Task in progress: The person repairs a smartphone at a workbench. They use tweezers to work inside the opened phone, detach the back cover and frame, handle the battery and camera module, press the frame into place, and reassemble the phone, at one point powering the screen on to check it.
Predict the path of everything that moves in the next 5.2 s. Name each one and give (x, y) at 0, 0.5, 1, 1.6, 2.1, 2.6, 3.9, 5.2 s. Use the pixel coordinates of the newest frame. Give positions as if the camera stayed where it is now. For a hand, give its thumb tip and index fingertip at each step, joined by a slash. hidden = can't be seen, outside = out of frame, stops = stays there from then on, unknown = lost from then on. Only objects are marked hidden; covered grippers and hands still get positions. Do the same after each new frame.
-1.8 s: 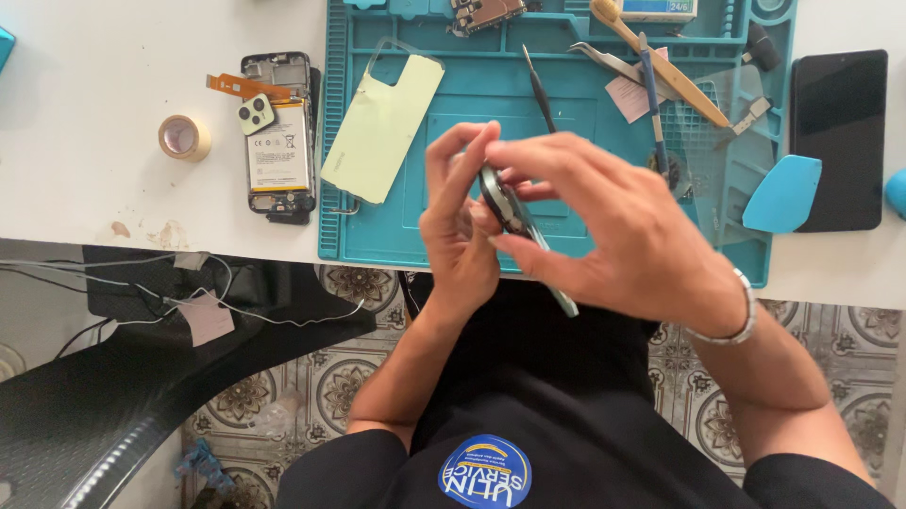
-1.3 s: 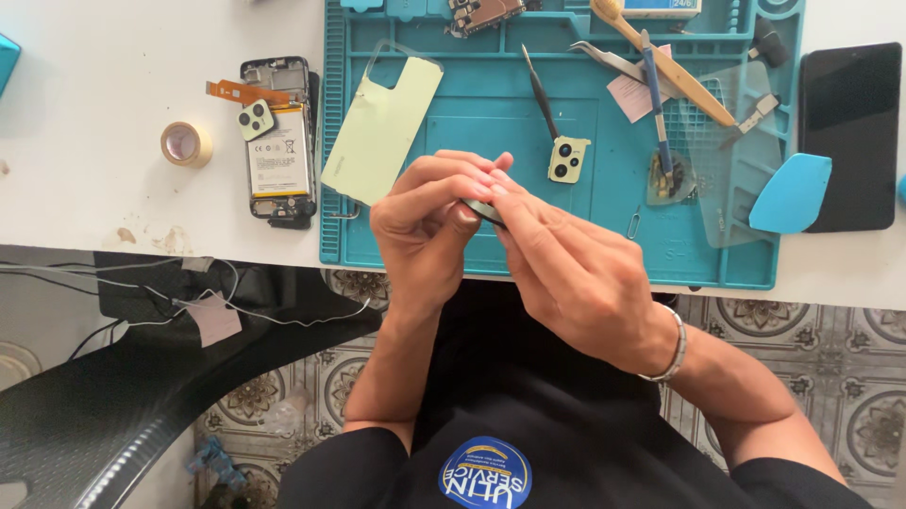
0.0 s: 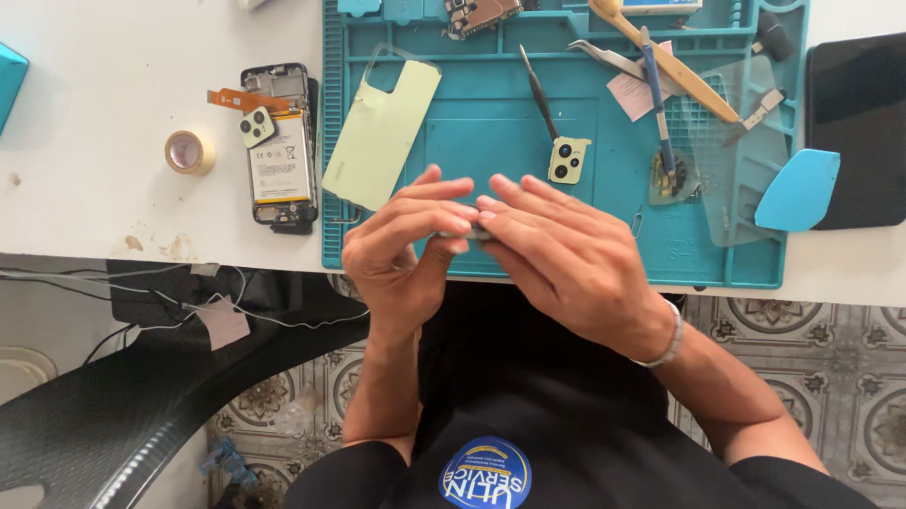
opened smartphone with pale green frame: (478, 233) (533, 209) (515, 189) (512, 228) (486, 227) (454, 240) (471, 232) (454, 255)
clear screen protector sheet: (738, 151) (738, 151) (738, 151) (738, 151) (738, 151) (738, 151) (797, 132) (740, 158)
left hand: (466, 225)/(460, 224) (377, 233)/(459, 159) (409, 194)/(451, 201) (486, 272)/(432, 189) (471, 270)/(444, 184) (420, 299)/(383, 184) (713, 324)/(785, 240) (457, 320)/(420, 206)
right hand: (492, 238)/(491, 200) (538, 233)/(513, 190) (544, 239)/(580, 125) (541, 272)/(556, 179) (515, 278)/(529, 186) (606, 302)/(639, 213) (750, 256)/(756, 217) (751, 282)/(757, 256)

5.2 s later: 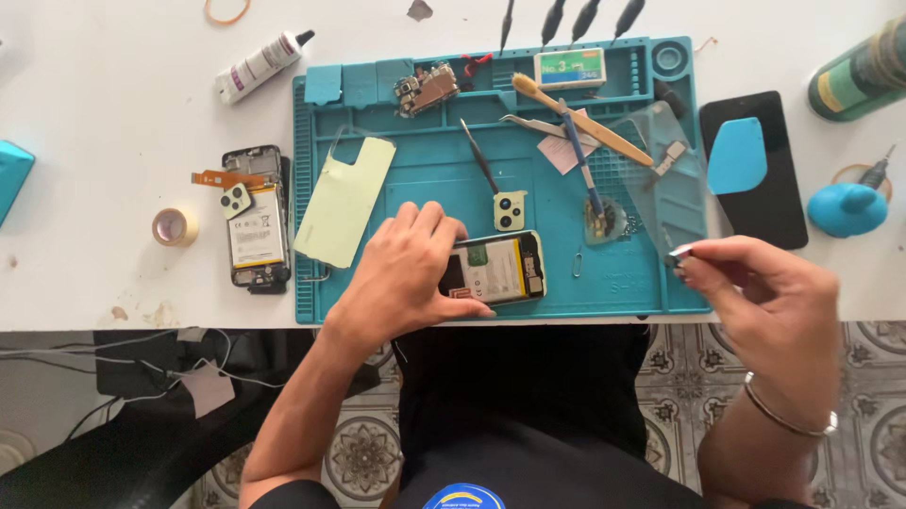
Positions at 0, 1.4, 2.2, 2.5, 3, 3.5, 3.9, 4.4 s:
opened smartphone with pale green frame: (481, 270) (342, 211) (379, 242) (396, 270) (414, 281) (418, 280) (410, 281) (391, 274)
small SIM card tray: (679, 257) (504, 237) (510, 213) (496, 221) (492, 229) (491, 242) (492, 247) (478, 249)
left hand: (489, 315)/(456, 236) (279, 232)/(321, 172) (401, 247)/(324, 231) (435, 278)/(345, 265) (472, 293)/(376, 273) (469, 295)/(376, 287) (459, 301)/(361, 280) (436, 298)/(338, 264)
right hand: (691, 268)/(692, 250) (515, 235)/(522, 218) (526, 220)/(518, 208) (510, 225)/(502, 227) (508, 230)/(501, 238) (505, 242)/(491, 253) (502, 248)/(491, 266) (488, 247)/(477, 259)

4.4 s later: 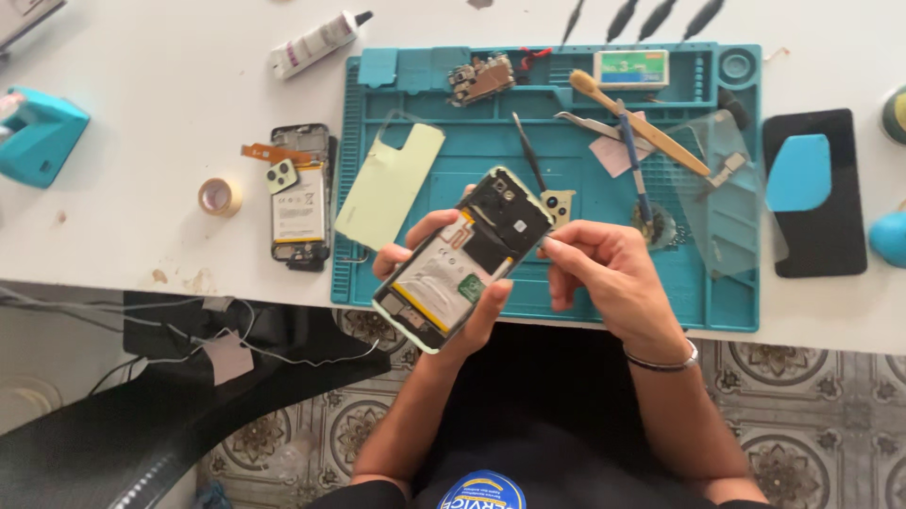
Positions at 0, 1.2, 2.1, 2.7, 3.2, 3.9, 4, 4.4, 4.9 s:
opened smartphone with pale green frame: (463, 260) (489, 225) (477, 232) (514, 246) (466, 190) (512, 215) (520, 214) (514, 219) (500, 222)
small SIM card tray: (542, 245) (552, 196) (553, 197) (599, 199) (593, 221) (587, 218) (598, 215) (593, 213) (583, 215)
left hand: (506, 287)/(417, 246) (454, 250)/(442, 216) (434, 245)/(438, 201) (479, 306)/(507, 236) (467, 204)/(454, 176) (445, 224)/(462, 174) (459, 234)/(475, 191) (465, 242)/(472, 200) (373, 229)/(445, 191)
right hand: (552, 243)/(539, 254) (564, 194)/(547, 200) (568, 214)/(550, 209) (609, 207)/(594, 205) (601, 228)/(586, 227) (600, 221)/(584, 217) (608, 220)/(593, 215) (601, 223)/(589, 218) (599, 221)/(586, 214)

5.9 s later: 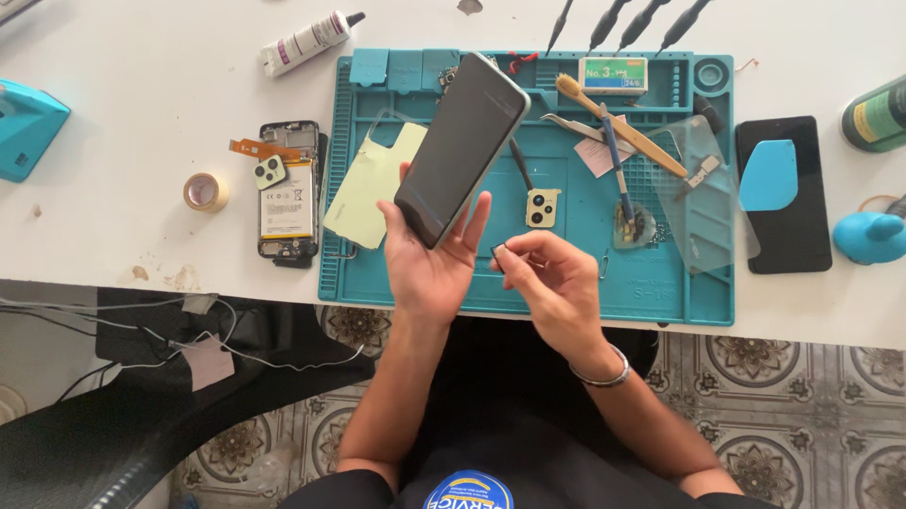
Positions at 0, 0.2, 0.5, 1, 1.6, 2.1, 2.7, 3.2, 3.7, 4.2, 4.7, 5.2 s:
opened smartphone with pale green frame: (460, 148) (477, 150) (487, 152) (480, 162) (469, 190) (472, 199) (481, 206) (472, 237) (448, 246) stops
small SIM card tray: (498, 252) (486, 243) (479, 236) (474, 238) (455, 270) hidden hidden hidden hidden hidden hidden hidden
left hand: (376, 201)/(407, 162) (381, 205)/(416, 161) (386, 211)/(421, 163) (381, 217)/(420, 168) (362, 240)/(412, 188) (360, 237)/(415, 188) (361, 222)/(417, 175) (312, 179)/(398, 141) (385, 215)/(482, 188) (386, 211)/(491, 188) (386, 214)/(489, 191) (388, 215)/(484, 188)
right hand: (504, 256)/(500, 250) (492, 252)/(486, 249) (484, 245)/(478, 244) (477, 242)/(475, 245) (465, 284)/(464, 267) (461, 267)/(489, 264) (469, 275)/(501, 277) (535, 246)/(537, 236) (473, 312)/(468, 280) (474, 327)/(464, 282) stops

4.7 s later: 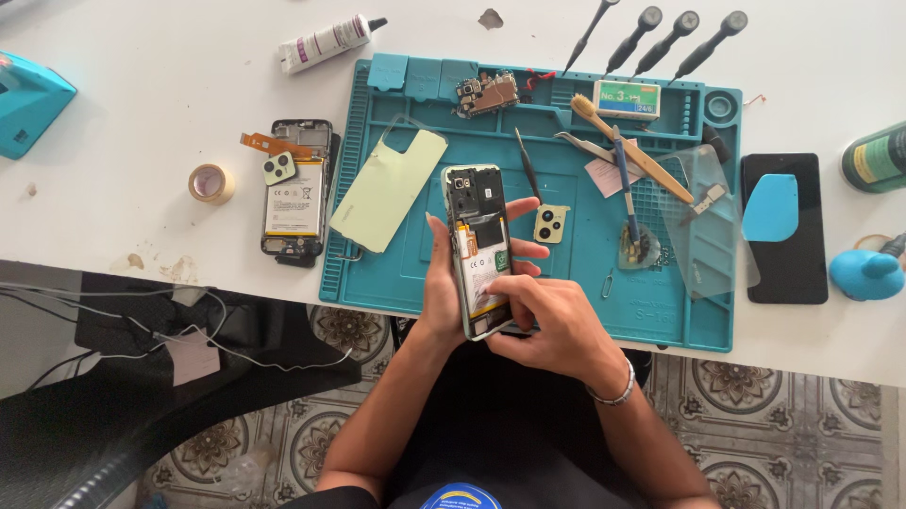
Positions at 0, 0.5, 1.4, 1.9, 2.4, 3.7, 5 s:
opened smartphone with pale green frame: (480, 252) (478, 250) (502, 198) (496, 202) (495, 204) (493, 210) (504, 206)
left hand: (421, 215)/(520, 199) (423, 216)/(515, 196) (471, 222)/(436, 165) (482, 226)/(438, 166) (518, 251)/(431, 174) (521, 258)/(429, 180) (526, 266)/(442, 186)
right hand: (494, 332)/(490, 285) (494, 331)/(490, 282) (532, 256)/(540, 239) (520, 268)/(528, 244) (521, 267)/(534, 247) (520, 268)/(531, 257) (532, 260)/(540, 238)

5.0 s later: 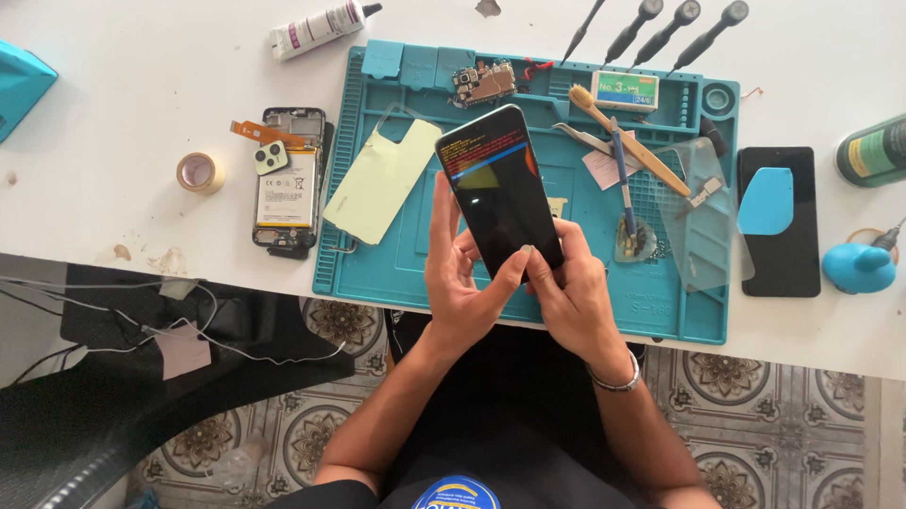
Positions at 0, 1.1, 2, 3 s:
opened smartphone with pale green frame: (500, 195) (462, 230) (466, 251) (450, 250)
pale green camera lens cover: (556, 209) (556, 209) (558, 244) (555, 243)
left hand: (521, 255)/(437, 173) (457, 215)/(428, 170) (501, 273)/(430, 198) (441, 240)/(421, 198)
right hand: (527, 250)/(535, 228) (514, 264)/(534, 213) (538, 272)/(564, 229) (478, 326)/(492, 290)

